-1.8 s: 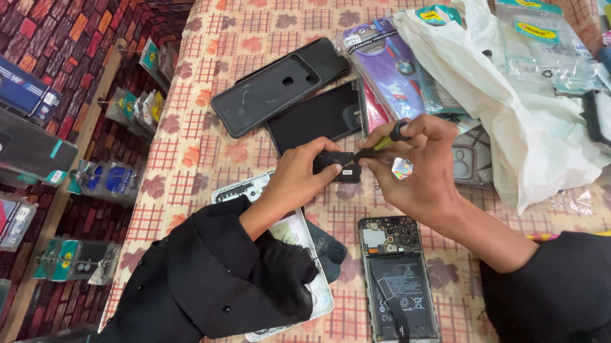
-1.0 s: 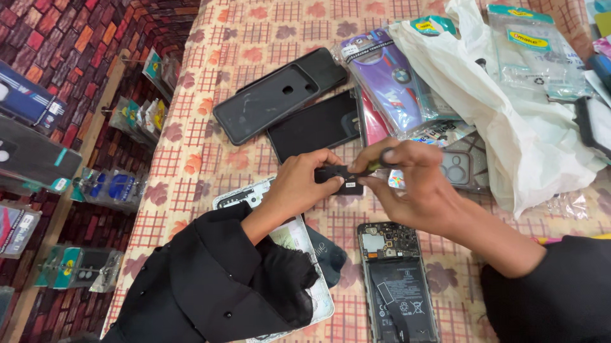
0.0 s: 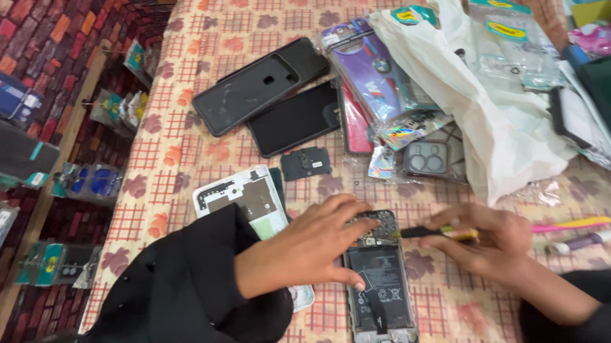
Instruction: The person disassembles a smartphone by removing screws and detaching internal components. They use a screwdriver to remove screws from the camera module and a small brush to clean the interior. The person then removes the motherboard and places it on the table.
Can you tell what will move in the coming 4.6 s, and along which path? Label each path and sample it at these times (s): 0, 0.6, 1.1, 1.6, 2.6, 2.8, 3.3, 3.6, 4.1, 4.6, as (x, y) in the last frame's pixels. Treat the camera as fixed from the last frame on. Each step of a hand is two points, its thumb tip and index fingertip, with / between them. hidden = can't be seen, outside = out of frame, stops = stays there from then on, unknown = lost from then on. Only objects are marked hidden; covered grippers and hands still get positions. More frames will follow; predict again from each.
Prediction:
green and black screwdriver: (430, 232) (442, 287) (452, 280) (455, 277) (436, 271) (437, 284) (427, 270) (422, 272) (432, 237) (409, 246)
left hand: (360, 290)/(376, 221) (365, 260)/(373, 230) (365, 259)/(374, 234) (366, 260)/(374, 235) (364, 258)/(371, 232) (359, 268)/(372, 231) (352, 276)/(377, 225) (346, 268)/(378, 226) (357, 255)/(360, 205) (357, 254)/(361, 205)
right hand: (432, 242)/(432, 224) (430, 287)/(410, 263) (439, 275)/(419, 266) (439, 272)/(420, 267) (430, 276)/(415, 261) (422, 284)/(408, 270) (416, 267)/(403, 266) (415, 275)/(400, 263) (415, 230)/(414, 213) (390, 255)/(388, 222)

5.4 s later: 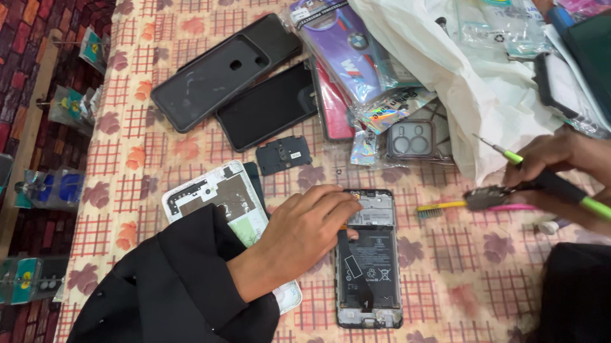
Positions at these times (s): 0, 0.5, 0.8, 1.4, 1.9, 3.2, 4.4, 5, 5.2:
green and black screwdriver: (554, 183) (549, 170) (529, 201) (479, 236) stops
phone motherboard: (489, 197) (503, 171) stops
yellow and pink toothbrush: (501, 206) (501, 206) (501, 206) (495, 198) (427, 204) (404, 213) (438, 197) (449, 200) (451, 192)
left hand: (352, 233)/(357, 205) (357, 251)/(349, 213) (354, 249)/(348, 214) (361, 257)/(355, 229) (377, 313)/(361, 243) (374, 304)/(356, 266) (375, 303)/(361, 262) (373, 304)/(362, 263) (375, 299)/(362, 261)
right hand: (515, 196)/(523, 170) (540, 156)/(532, 143) (524, 217)/(517, 193) (512, 213)/(514, 193) (465, 220)/(457, 209) (441, 225)/(455, 231) (475, 199)/(477, 197) (485, 207)/(481, 205) (482, 198)/(487, 198)

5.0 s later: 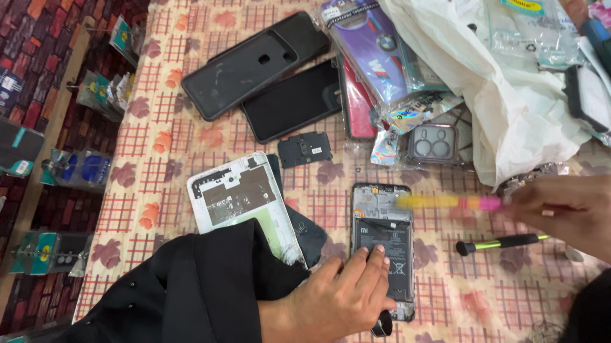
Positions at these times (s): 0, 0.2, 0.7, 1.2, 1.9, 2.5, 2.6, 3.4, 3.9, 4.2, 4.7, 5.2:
yellow and pink toothbrush: (477, 203) (479, 195) (462, 288) (438, 278) (480, 278) (477, 272) (480, 281) (474, 286) (478, 273) (439, 283) (447, 278) (465, 279)
left hand: (389, 303)/(380, 261) (391, 298)/(380, 259) (380, 245)/(375, 248) (384, 245)/(374, 247) (382, 248)/(374, 252) (370, 278)/(379, 248) (370, 277)/(380, 247) (371, 276)/(383, 243) (370, 269)/(379, 244) (371, 272)/(380, 244) stops
right hand: (508, 215)/(504, 212) (506, 206)/(511, 206) (493, 293)/(494, 282) (465, 289)/(475, 275) (509, 285)/(514, 279) (513, 280)/(517, 272) (519, 286)/(519, 277) (506, 289)/(509, 282) (507, 290)/(502, 276) (488, 291)/(478, 279) (486, 285)/(474, 280) (496, 282)/(502, 279)

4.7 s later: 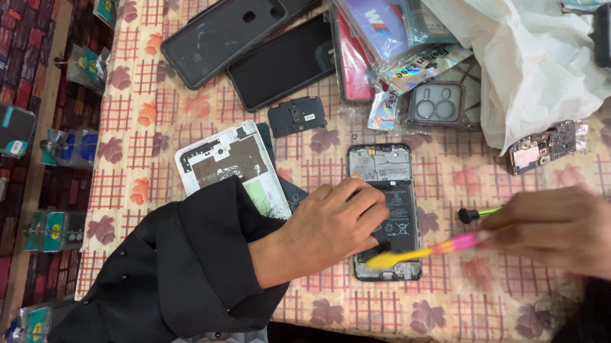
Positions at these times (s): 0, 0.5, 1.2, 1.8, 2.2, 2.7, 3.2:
yellow and pink toothbrush: (451, 245) (470, 245) (513, 160) (476, 173) (477, 183) (429, 183) (430, 173)
left hand: (373, 246)/(379, 215) (372, 245)/(376, 215) (370, 239)/(377, 216) (377, 232)/(375, 218) (376, 231)/(375, 219) (379, 233)/(365, 224) (380, 233)/(366, 224)
right hand: (492, 251)/(479, 246) (503, 247)/(509, 244) (517, 194)/(513, 195) (525, 182)/(509, 176) (520, 197)/(508, 193) (467, 198)/(466, 195) (472, 198)/(465, 187)

